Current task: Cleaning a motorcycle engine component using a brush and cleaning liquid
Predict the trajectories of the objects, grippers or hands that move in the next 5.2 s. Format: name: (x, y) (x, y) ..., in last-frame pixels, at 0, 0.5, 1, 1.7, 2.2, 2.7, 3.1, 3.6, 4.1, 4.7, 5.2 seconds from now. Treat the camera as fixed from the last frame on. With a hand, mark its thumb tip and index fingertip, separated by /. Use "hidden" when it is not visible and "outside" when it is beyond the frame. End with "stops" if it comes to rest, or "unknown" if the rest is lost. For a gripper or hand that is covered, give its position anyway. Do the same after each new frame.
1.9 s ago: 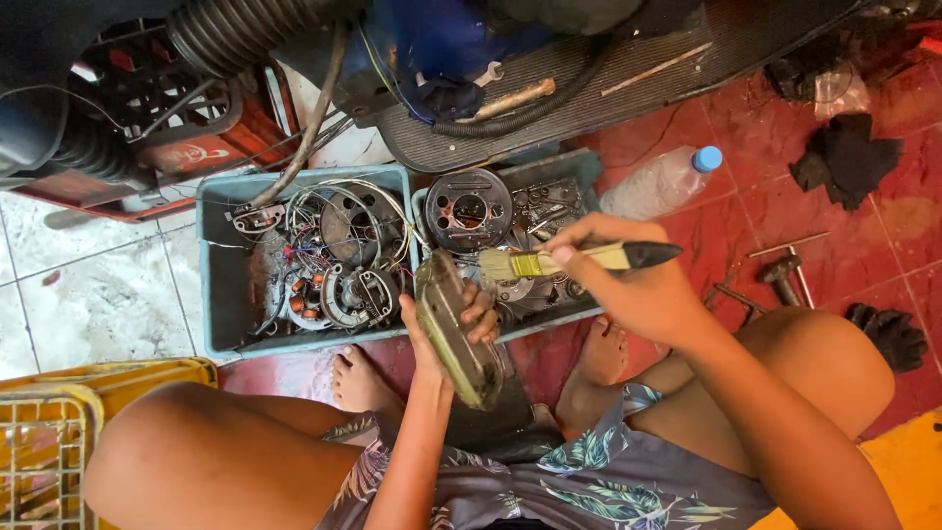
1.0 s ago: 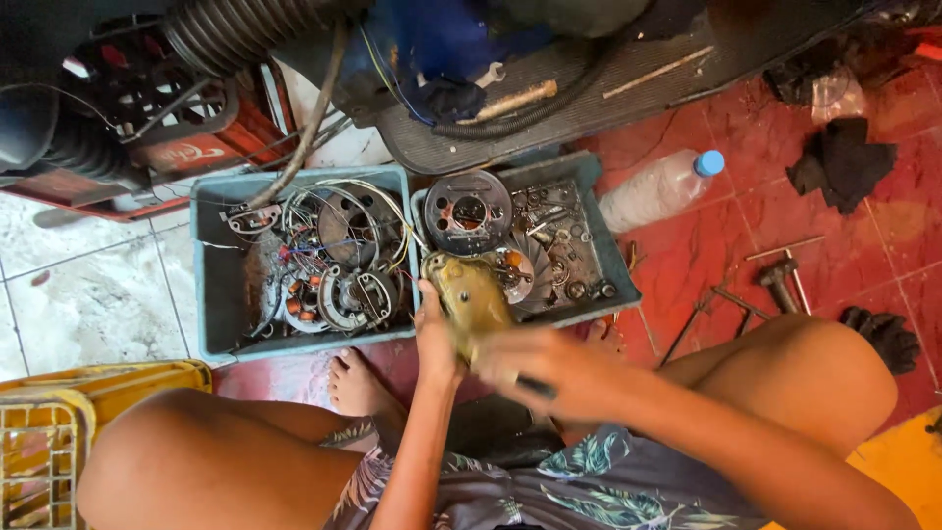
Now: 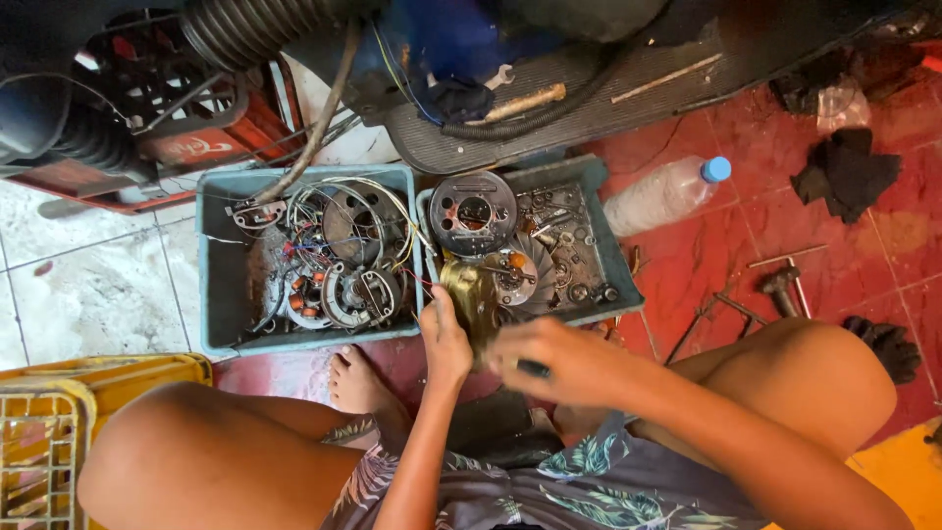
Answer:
olive-gold metal engine cover: (471, 308) (481, 322) (485, 333) (491, 333) (476, 326) (475, 318) (475, 320) (473, 327) (481, 340) (487, 339) (496, 333)
paintbrush with cream and black handle: (508, 358) (540, 301) (559, 280) (573, 316) (575, 293) (555, 339) (564, 316) (535, 321) (530, 341) (537, 363) (557, 304)
left hand: (436, 289)/(455, 329) (439, 291)/(460, 332) (443, 274)/(469, 277) (454, 284)/(475, 298) (428, 282)/(464, 280) (417, 286)/(451, 282) (412, 291)/(448, 285) (431, 283)/(446, 298) (452, 276)/(461, 301) (472, 279)/(477, 303) (468, 278)/(473, 298)
right hand: (498, 375)/(491, 381) (523, 307)/(503, 302) (540, 281)/(524, 286) (552, 323)/(544, 337) (554, 295)/(537, 303) (542, 352)/(531, 359) (548, 328)/(547, 336) (516, 336)/(504, 342) (508, 350)/(498, 358) (509, 379)/(501, 387) (535, 307)/(526, 312)

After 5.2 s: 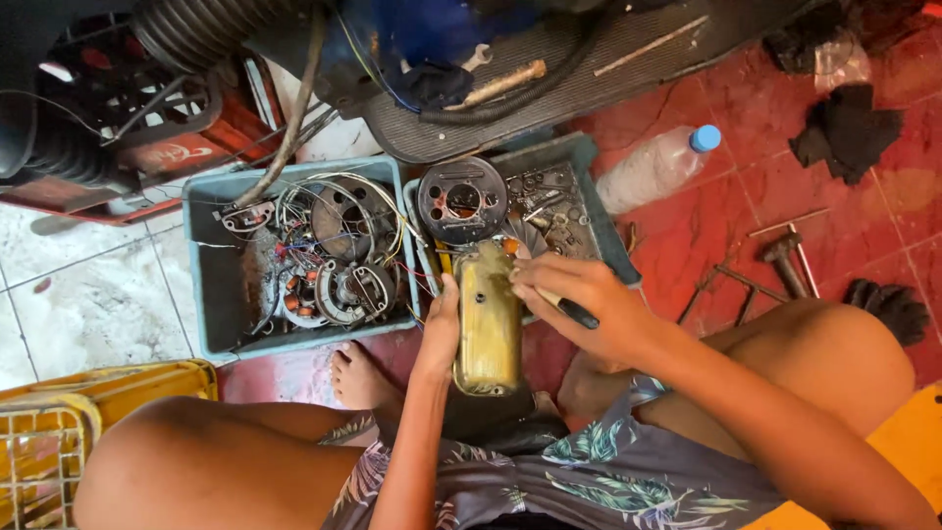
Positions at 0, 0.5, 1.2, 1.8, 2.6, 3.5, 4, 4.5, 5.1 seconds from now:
olive-gold metal engine cover: (487, 322) (484, 324) (484, 322) (486, 320) (471, 311) (475, 316) (480, 325) (481, 299) (463, 306)
paintbrush with cream and black handle: (540, 291) (539, 353) (544, 314) (535, 305) (559, 313) (567, 289) (553, 282) (535, 281) (501, 343)
left hand: (454, 269)/(464, 288) (438, 281)/(476, 283) (442, 272)/(478, 278) (443, 277)/(474, 283) (415, 277)/(453, 275) (427, 276)/(465, 276) (426, 286)/(462, 293) (473, 234)/(432, 242) (417, 252)/(470, 258)
right hand: (518, 296)/(509, 301) (513, 370)/(503, 377) (518, 326)/(505, 324) (516, 320)/(500, 328) (531, 336)/(524, 339) (543, 301)/(524, 307) (533, 287)/(528, 289) (503, 278)/(500, 291) (483, 362)/(456, 339)

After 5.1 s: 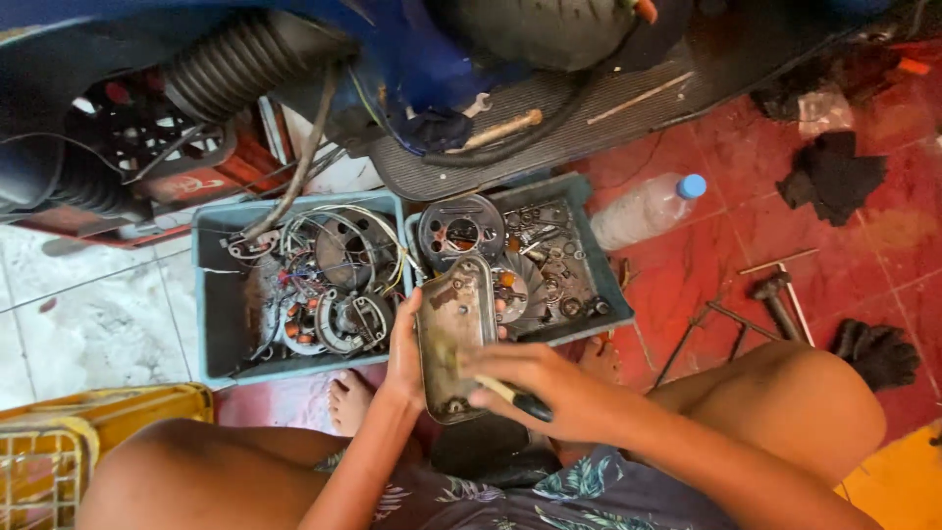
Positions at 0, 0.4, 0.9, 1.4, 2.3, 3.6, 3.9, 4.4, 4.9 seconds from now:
paintbrush with cream and black handle: (492, 383) (496, 378) (508, 364) (510, 359) (494, 390) (496, 368) (517, 345) (507, 391) (494, 419)
left hand: (415, 288)/(466, 294) (425, 301)/(469, 304) (434, 315)/(467, 320) (425, 308)/(464, 311) (422, 310)/(481, 316) (430, 304)/(474, 303) (459, 312)/(461, 302) (458, 325)/(463, 323) (444, 324)/(490, 324)
right hand: (473, 401)/(449, 377) (482, 395)/(454, 372) (485, 367)/(465, 345) (491, 371)/(487, 368) (487, 409)/(461, 374) (500, 373)/(476, 376) (507, 345)/(491, 333) (531, 400)/(507, 404) (478, 436)/(466, 423)

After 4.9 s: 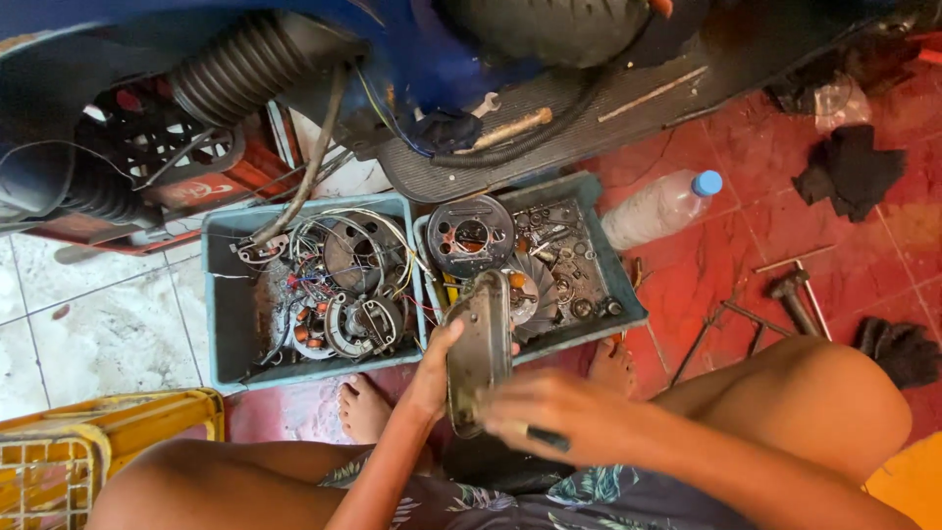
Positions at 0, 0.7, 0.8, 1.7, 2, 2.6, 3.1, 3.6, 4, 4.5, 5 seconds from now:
paintbrush with cream and black handle: (509, 423) (521, 414) (536, 350) (523, 409) (515, 405) (499, 415) (533, 351) (516, 418) (524, 361) (522, 406) (516, 425)
left hand: (456, 326)/(501, 326) (456, 322)/(502, 336) (460, 325)/(498, 337) (462, 325)/(510, 332) (462, 319)/(482, 311) (425, 310)/(483, 305) (427, 316)/(482, 301) (430, 314)/(505, 313) (434, 309)/(488, 322) (434, 311)/(457, 303) (449, 320)/(483, 303)
right hand: (494, 441)/(481, 428) (506, 422)/(504, 428) (527, 348)/(519, 342) (513, 420)/(531, 429) (510, 402)/(511, 407) (482, 435)/(454, 425) (514, 356)/(493, 332) (501, 444)/(482, 437) (510, 368)/(484, 348) (504, 431)/(486, 422) (493, 434)/(489, 451)

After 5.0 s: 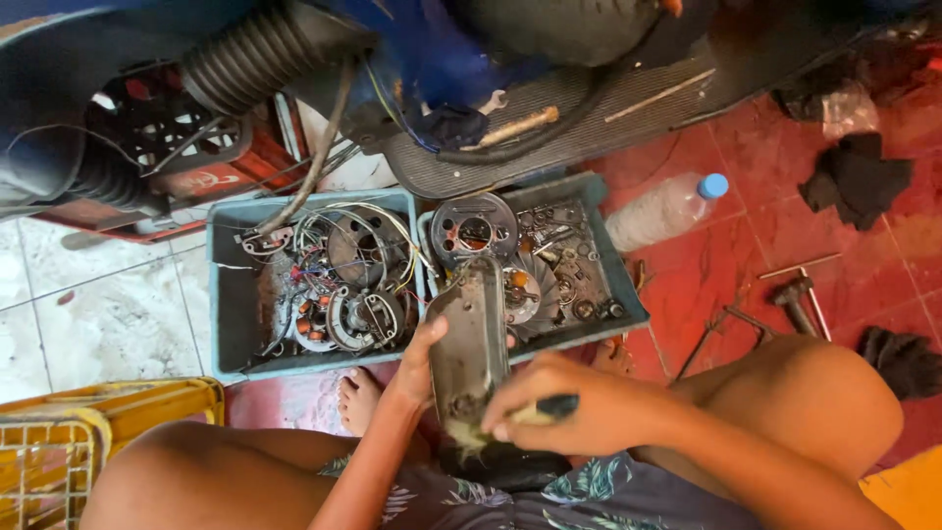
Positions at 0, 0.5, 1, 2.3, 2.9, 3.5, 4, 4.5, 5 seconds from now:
olive-gold metal engine cover: (469, 346) (468, 338) (464, 332) (470, 337) (474, 341) (491, 325) (496, 323) (494, 319) (479, 309)
paintbrush with cream and black handle: (515, 420) (515, 407) (508, 401) (519, 381) (514, 402) (572, 325) (592, 326) (574, 345) (563, 349)
left hand: (451, 315)/(486, 299) (473, 332)/(484, 292) (481, 316)/(471, 285) (457, 310)/(451, 301) (502, 337)/(488, 288) (521, 372)/(486, 277) (514, 363)/(491, 281) (504, 363)/(490, 281) (498, 344)/(455, 262)
right hand: (493, 428)/(488, 445) (484, 409)/(481, 418) (498, 417)/(492, 417) (514, 392)/(498, 392) (503, 417)/(494, 422) (555, 334)/(532, 332) (566, 326)/(555, 328) (555, 350)/(540, 355) (544, 357)/(525, 361)

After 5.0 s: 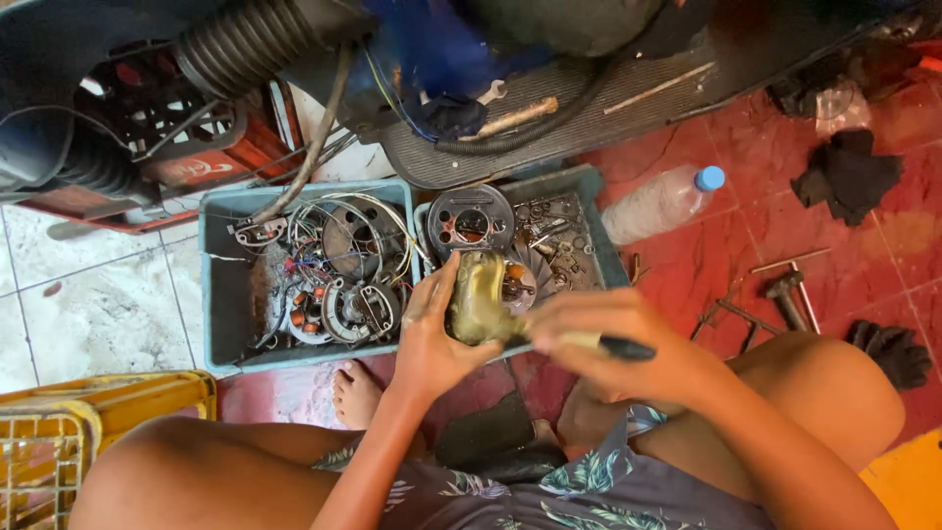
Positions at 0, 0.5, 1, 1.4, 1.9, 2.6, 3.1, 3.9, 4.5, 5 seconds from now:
olive-gold metal engine cover: (478, 300) (472, 299) (468, 335) (465, 330) (475, 357) (473, 351) (468, 348) (471, 357) (466, 311) (463, 319)
paintbrush with cream and black handle: (565, 337) (581, 302) (574, 314) (532, 373) (539, 344) (534, 376) (540, 369) (550, 390) (591, 319) (556, 337)
left hand: (497, 336)/(454, 252) (502, 335)/(450, 251) (420, 277)/(479, 296) (431, 269)/(480, 301) (473, 280)/(478, 304) (480, 276)/(470, 297) (447, 280)/(480, 316) (455, 291)/(486, 321) (414, 277)/(445, 283) (427, 266)/(440, 280)
right hand: (547, 346)/(527, 349) (556, 308)/(537, 301) (549, 314)/(535, 314) (508, 385)/(505, 391) (513, 352)/(510, 356) (510, 388)/(505, 396) (521, 386)/(505, 383) (520, 402)/(532, 414) (563, 317)/(551, 312) (525, 332)/(512, 344)

